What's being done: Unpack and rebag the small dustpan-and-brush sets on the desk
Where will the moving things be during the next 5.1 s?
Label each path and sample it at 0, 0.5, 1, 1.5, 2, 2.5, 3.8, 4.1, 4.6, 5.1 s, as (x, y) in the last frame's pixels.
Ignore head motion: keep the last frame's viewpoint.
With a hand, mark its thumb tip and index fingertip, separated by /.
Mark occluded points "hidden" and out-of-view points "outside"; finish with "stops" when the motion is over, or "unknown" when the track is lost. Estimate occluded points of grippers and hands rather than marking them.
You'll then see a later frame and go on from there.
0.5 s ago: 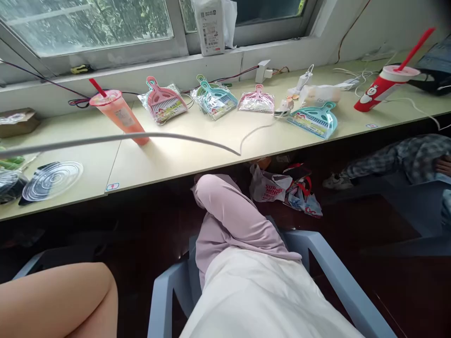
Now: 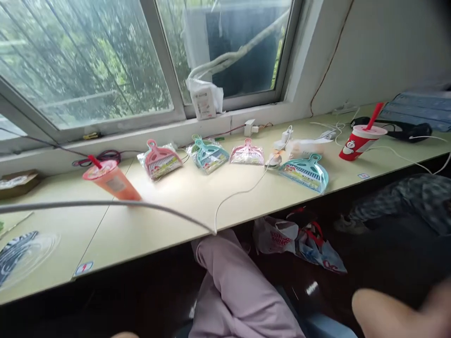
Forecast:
teal dustpan-and-brush set in bag: (304, 174) (304, 174) (305, 170) (311, 164) (299, 157) (292, 153) (287, 151) stops
pink dustpan: (247, 153) (247, 153) (247, 153) (247, 153) (247, 153) (247, 153) (247, 153) (246, 152) (232, 153) (198, 163)
pink brush with white bristles: (247, 153) (247, 153) (247, 153) (247, 153) (247, 153) (247, 153) (247, 153) (246, 150) (232, 153) (197, 162)
clear plastic bag: (247, 155) (247, 155) (247, 155) (247, 155) (247, 155) (247, 155) (247, 155) (246, 153) (232, 154) (199, 165)
colorful paper label card: (247, 160) (247, 160) (247, 160) (247, 160) (247, 160) (247, 160) (247, 160) (248, 157) (230, 163) (205, 170)

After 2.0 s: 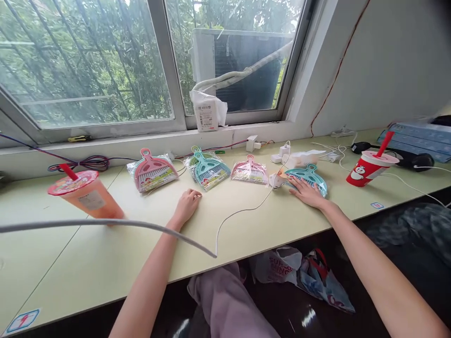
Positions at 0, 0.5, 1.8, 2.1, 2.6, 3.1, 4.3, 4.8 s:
teal dustpan-and-brush set in bag: (307, 179) (299, 174) (292, 172) stops
pink dustpan: (249, 171) (249, 171) (249, 171) (250, 170) (237, 170) (198, 180) (204, 179) (206, 184)
pink brush with white bristles: (249, 171) (249, 171) (249, 171) (251, 168) (237, 170) (197, 179) (204, 177) (206, 183)
clear plastic bag: (249, 173) (249, 173) (249, 173) (250, 171) (236, 171) (199, 181) (205, 181) (204, 185)
colorful paper label card: (249, 177) (249, 177) (249, 177) (252, 175) (232, 181) (205, 188) (216, 187) (219, 187)
left hand: (198, 198)/(201, 197) (198, 198)/(202, 197) (199, 197)/(203, 195) (196, 196)/(200, 195) (202, 189)/(207, 191) (186, 188)/(188, 184) (195, 186)/(195, 174) (165, 176)/(173, 173)
right hand: (290, 189)/(289, 180) (282, 182)/(285, 174) (236, 204)/(232, 207) (235, 176)/(237, 171) (242, 169)/(236, 170) (205, 205)/(202, 198) (214, 181)/(218, 181) (219, 183)/(221, 181)

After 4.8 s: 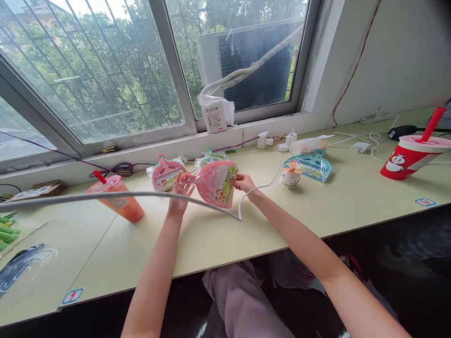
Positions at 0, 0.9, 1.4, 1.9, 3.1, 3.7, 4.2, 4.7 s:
pink dustpan: (214, 183) (227, 185) (229, 184) (227, 185) (228, 187) (228, 187) (228, 187) (214, 191)
pink brush with white bristles: (214, 182) (227, 185) (228, 184) (227, 184) (227, 186) (227, 186) (227, 186) (213, 191)
clear plastic bag: (213, 184) (178, 192) (167, 204) stops
colorful paper label card: (227, 186) (242, 187) (261, 198) (273, 216) (273, 216) (273, 216) (273, 216) (261, 209)
left hand: (176, 177)/(184, 174) (163, 187)/(146, 189) (220, 202)/(228, 197) (210, 193)/(217, 190) (209, 195)/(215, 192) (209, 195)/(212, 190) (219, 193)/(213, 194) (199, 187)/(199, 186)
right hand: (227, 182)/(229, 180) (240, 186)/(243, 180) (263, 195)/(259, 192) unknown

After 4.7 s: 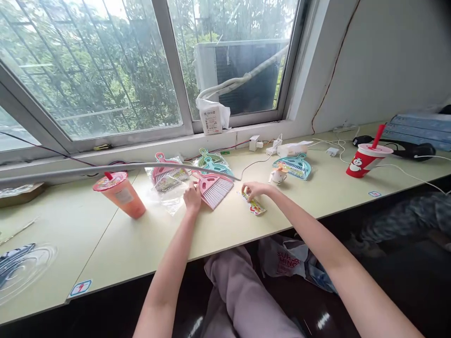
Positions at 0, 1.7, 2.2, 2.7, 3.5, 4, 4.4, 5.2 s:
pink dustpan: (212, 188) (192, 175) (202, 195) (203, 195) (210, 190) (217, 190) (216, 194) (210, 181)
pink brush with white bristles: (211, 188) (238, 169) (236, 188) (236, 189) (214, 183) (217, 187) (216, 190) (210, 180)
colorful paper label card: (254, 203) (244, 197) stops
left hand: (198, 184)/(197, 184) (175, 172)/(176, 171) (196, 183)/(197, 185) (192, 180)/(191, 181) (201, 177)/(205, 176) (212, 180)/(212, 177) (212, 181)/(211, 180) (203, 179)/(201, 176)
right hand: (250, 203)/(243, 193) (238, 157)/(234, 164) (234, 180)/(236, 181) (237, 180)/(235, 176) (220, 172)/(219, 173) (220, 177)/(217, 172) (217, 178)/(215, 176) (238, 183)/(239, 182)

